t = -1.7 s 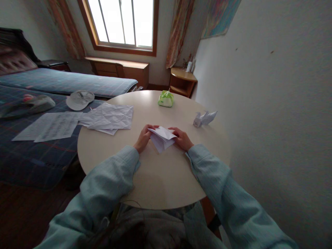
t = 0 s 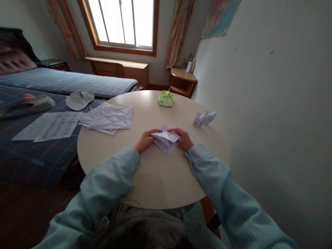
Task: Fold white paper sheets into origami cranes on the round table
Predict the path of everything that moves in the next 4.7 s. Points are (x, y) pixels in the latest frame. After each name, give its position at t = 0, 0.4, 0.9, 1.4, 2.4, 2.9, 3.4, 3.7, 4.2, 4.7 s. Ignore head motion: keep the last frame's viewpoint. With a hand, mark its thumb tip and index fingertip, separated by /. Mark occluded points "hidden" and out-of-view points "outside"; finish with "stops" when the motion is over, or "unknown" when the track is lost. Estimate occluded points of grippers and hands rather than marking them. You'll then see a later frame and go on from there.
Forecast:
white origami paper sheet: (165, 140) (165, 139) (164, 139) (163, 140) (162, 144) (163, 147) (164, 147) (165, 140) (165, 138) (167, 136)
left hand: (156, 138)/(162, 132) (160, 132)/(164, 131) (159, 135)/(161, 129) (160, 137)/(160, 128) (159, 135)/(157, 133) (160, 134)/(158, 133) (159, 133)/(159, 131) (160, 134)/(158, 130) (159, 134)/(157, 128) (163, 145)/(163, 128)
right hand: (176, 138)/(167, 132) (173, 136)/(167, 131) (168, 138)/(165, 130) (171, 136)/(165, 132) (167, 140)/(166, 138) (168, 138)/(166, 138) (168, 138)/(166, 138) (172, 133)/(171, 134) (173, 132)/(171, 130) (176, 132)/(173, 131)

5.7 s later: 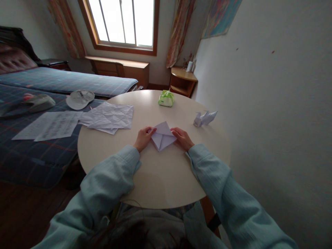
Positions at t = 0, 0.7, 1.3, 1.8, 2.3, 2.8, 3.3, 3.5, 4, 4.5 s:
left hand: (156, 129)/(156, 133) (155, 132)/(155, 130) (163, 137)/(165, 137) (165, 141)/(168, 138) (166, 145)/(168, 138) (168, 146)/(168, 137) (163, 138)/(164, 128) (161, 138)/(163, 125) (161, 139)/(163, 124) (162, 142)/(163, 125)
right hand: (172, 131)/(168, 133) (171, 137)/(172, 137) (173, 135)/(174, 135) (172, 136)/(173, 136) (174, 135)/(175, 134) (176, 131)/(177, 130) (174, 129)/(177, 130) (174, 130)/(177, 132) (175, 133)/(170, 133) (171, 134)/(168, 134)

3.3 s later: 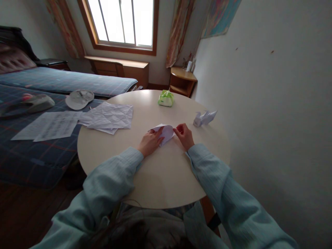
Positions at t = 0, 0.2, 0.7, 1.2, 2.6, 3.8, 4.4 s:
left hand: (163, 138)/(164, 128) (161, 137)/(163, 125) (161, 139)/(163, 124) (162, 142)/(163, 125) (165, 145)/(168, 130) (162, 138)/(162, 128) (161, 135)/(160, 134)
right hand: (173, 129)/(177, 129) (174, 130)/(177, 132) (175, 133)/(170, 133) (171, 134)/(168, 134) (168, 139)/(165, 132) (166, 142)/(163, 129) (169, 140)/(164, 141)

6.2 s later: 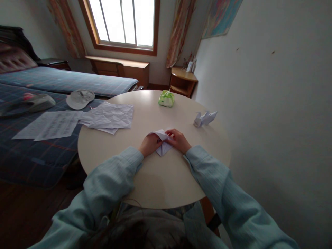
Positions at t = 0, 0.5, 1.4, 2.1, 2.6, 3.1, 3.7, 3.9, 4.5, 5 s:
left hand: (164, 141)/(164, 139) (164, 139)/(164, 139) (163, 138)/(164, 137) (163, 140)/(166, 137) (164, 139)/(164, 139) (163, 139)/(163, 139) (162, 138)/(164, 138) (160, 136)/(165, 134) (167, 137)/(166, 132) (164, 134)/(163, 133)

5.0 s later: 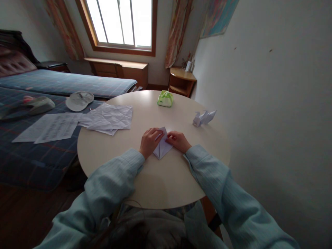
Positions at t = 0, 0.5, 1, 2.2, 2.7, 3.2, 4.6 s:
white origami paper sheet: (162, 144) (163, 144) (166, 136) stops
left hand: (163, 135)/(163, 134) (164, 135)/(163, 134) (167, 141)/(169, 140) (166, 144)/(170, 143) unknown
right hand: (166, 140)/(164, 138) (166, 138)/(165, 139) (173, 133)/(171, 135) (170, 133)/(168, 135) (170, 133)/(168, 136) (170, 133)/(168, 135) (172, 131)/(171, 135)

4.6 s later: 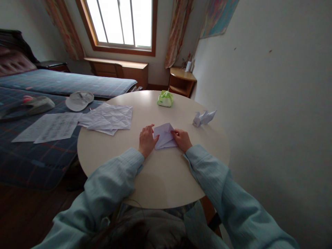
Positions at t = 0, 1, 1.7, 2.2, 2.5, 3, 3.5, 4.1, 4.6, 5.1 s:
left hand: (158, 135)/(155, 126) (159, 138)/(159, 127) (159, 138)/(161, 127) (161, 139)/(163, 126) (162, 138)/(163, 124) (162, 139)/(162, 124) (163, 140)/(163, 125) stops

